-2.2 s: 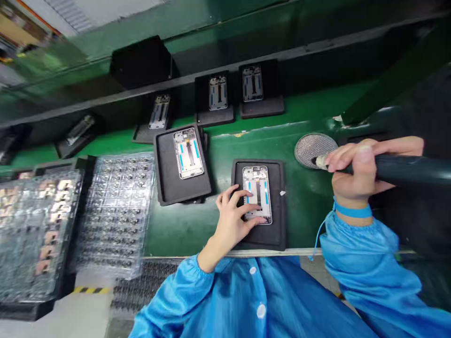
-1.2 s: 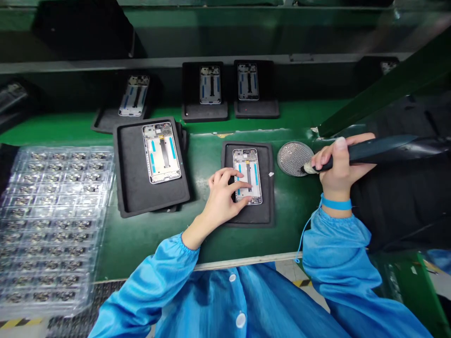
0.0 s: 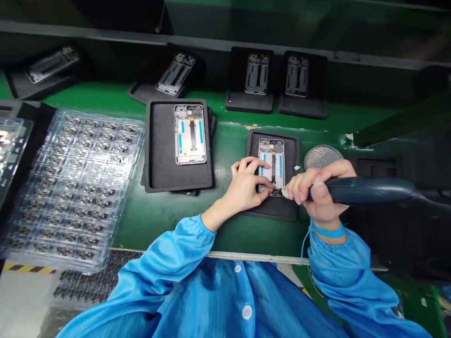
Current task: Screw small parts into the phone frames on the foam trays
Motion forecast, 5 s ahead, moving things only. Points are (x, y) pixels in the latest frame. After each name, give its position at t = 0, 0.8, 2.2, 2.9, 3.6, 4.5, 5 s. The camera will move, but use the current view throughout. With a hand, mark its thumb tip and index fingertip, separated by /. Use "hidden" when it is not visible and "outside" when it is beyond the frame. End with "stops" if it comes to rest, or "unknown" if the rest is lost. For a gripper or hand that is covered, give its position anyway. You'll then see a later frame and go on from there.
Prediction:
dark electric screwdriver: (352, 191) (411, 179) (414, 163) (399, 163) (328, 164) outside outside
black foam tray with phone frame: (271, 175) (268, 193) (263, 215) (264, 215) (263, 218) (268, 162) (378, 66)
black foam tray with phone frame: (252, 80) (252, 80) (252, 80) (252, 80) (252, 80) (252, 80) (308, 70)
left hand: (269, 190)/(272, 192) (262, 160)/(265, 146) (262, 179)/(268, 165) (255, 178)/(267, 165) (259, 178)/(270, 168) (231, 147)/(232, 140) (323, 76)/(316, 72)
right hand: (314, 187)/(319, 185) (369, 165)/(367, 170) (380, 142)/(384, 154) (365, 147)/(361, 154) (289, 160)/(299, 161) outside/(426, 176) (444, 155)/(418, 170)

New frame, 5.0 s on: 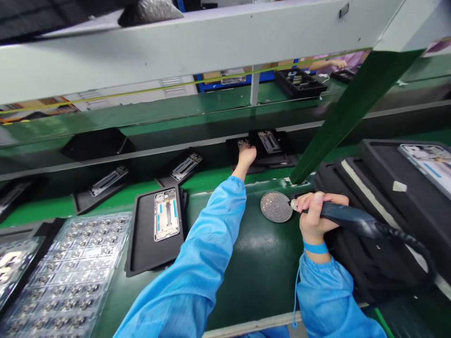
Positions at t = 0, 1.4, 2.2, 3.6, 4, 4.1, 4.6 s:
dark electric screwdriver: (340, 215) (318, 199) (268, 212) hidden (277, 226) (280, 226) (291, 222)
black foam tray with phone frame: (241, 153) (241, 265) (246, 268) (239, 274) stops
small black phone component: hidden hidden hidden hidden (121, 244) (107, 244) (237, 275)
left hand: (259, 148)/(255, 146) (224, 306)/(231, 297) (244, 233)/(246, 228) (127, 247)/(137, 256) (122, 242)/(120, 247) (116, 237)/(116, 246) (236, 276)/(238, 271)
right hand: (314, 194)/(322, 202) (292, 192)/(305, 195) (244, 213)/(257, 211) unknown

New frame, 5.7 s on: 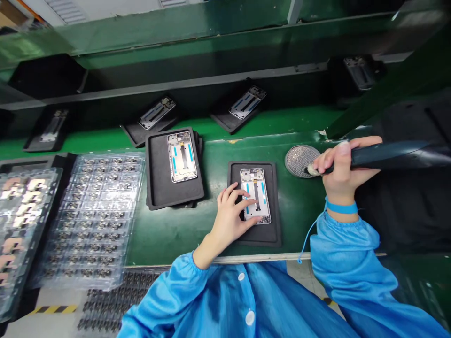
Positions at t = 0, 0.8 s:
dark electric screwdriver: (370, 157) (360, 153)
black foam tray with phone frame: (254, 203) (255, 183)
left hand: (257, 217)/(256, 203) (259, 197)/(257, 182)
right hand: (339, 143)/(345, 151) (327, 144)/(336, 151)

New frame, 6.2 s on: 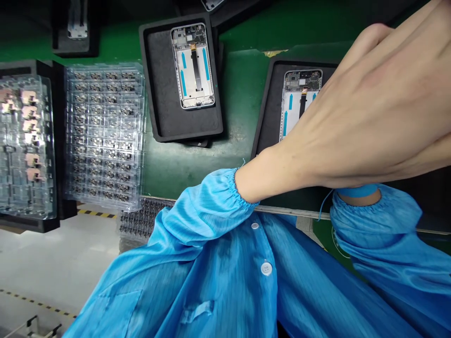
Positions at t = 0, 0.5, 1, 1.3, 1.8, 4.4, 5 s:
black foam tray with phone frame: (296, 113) (296, 113) (289, 124) (283, 72) outside hidden hidden
black foam tray with phone frame: (233, 8) (233, 8) (233, 8) (233, 8) (218, 0) (276, 151) (276, 151)
black foam tray with phone frame: (75, 26) (75, 26) (75, 26) (75, 26) (75, 26) outside outside

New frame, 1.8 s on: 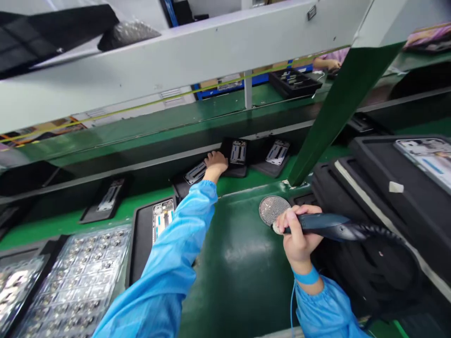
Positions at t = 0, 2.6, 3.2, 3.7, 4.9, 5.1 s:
dark electric screwdriver: (319, 224) hidden (320, 241) (326, 223) (295, 198) (284, 220)
black foam tray with phone frame: (193, 177) (244, 266) (244, 266) (246, 271) (248, 291) (252, 291)
black foam tray with phone frame: (104, 200) (189, 182) (239, 158) (247, 175) stops
left hand: (226, 161)/(224, 152) (206, 185)/(208, 172) (240, 174)/(242, 169) (240, 228)/(241, 217) (241, 246)/(246, 228) (244, 247)/(247, 228)

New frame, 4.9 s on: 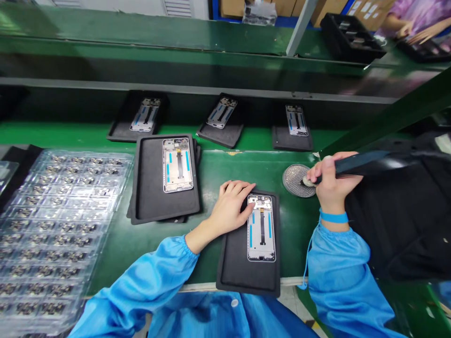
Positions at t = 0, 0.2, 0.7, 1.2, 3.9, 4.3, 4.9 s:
dark electric screwdriver: (352, 164) (356, 181) (308, 183) (300, 184) hidden (355, 192) (376, 192)
black foam tray with phone frame: (252, 240) (254, 240) (255, 241) (255, 241) (251, 217) stops
small black phone component: hidden hidden hidden hidden (108, 198) (161, 211) (243, 219)
left hand: (250, 202)/(257, 187) (252, 203)/(258, 188) (255, 204)/(260, 189) (255, 204)/(259, 186) (112, 191)/(106, 200) (155, 203)/(154, 211) (238, 220)/(246, 220)
right hand: (328, 156)/(336, 161) (325, 170)/(327, 174) (275, 183)/(286, 183) (262, 185)/(277, 186) unknown

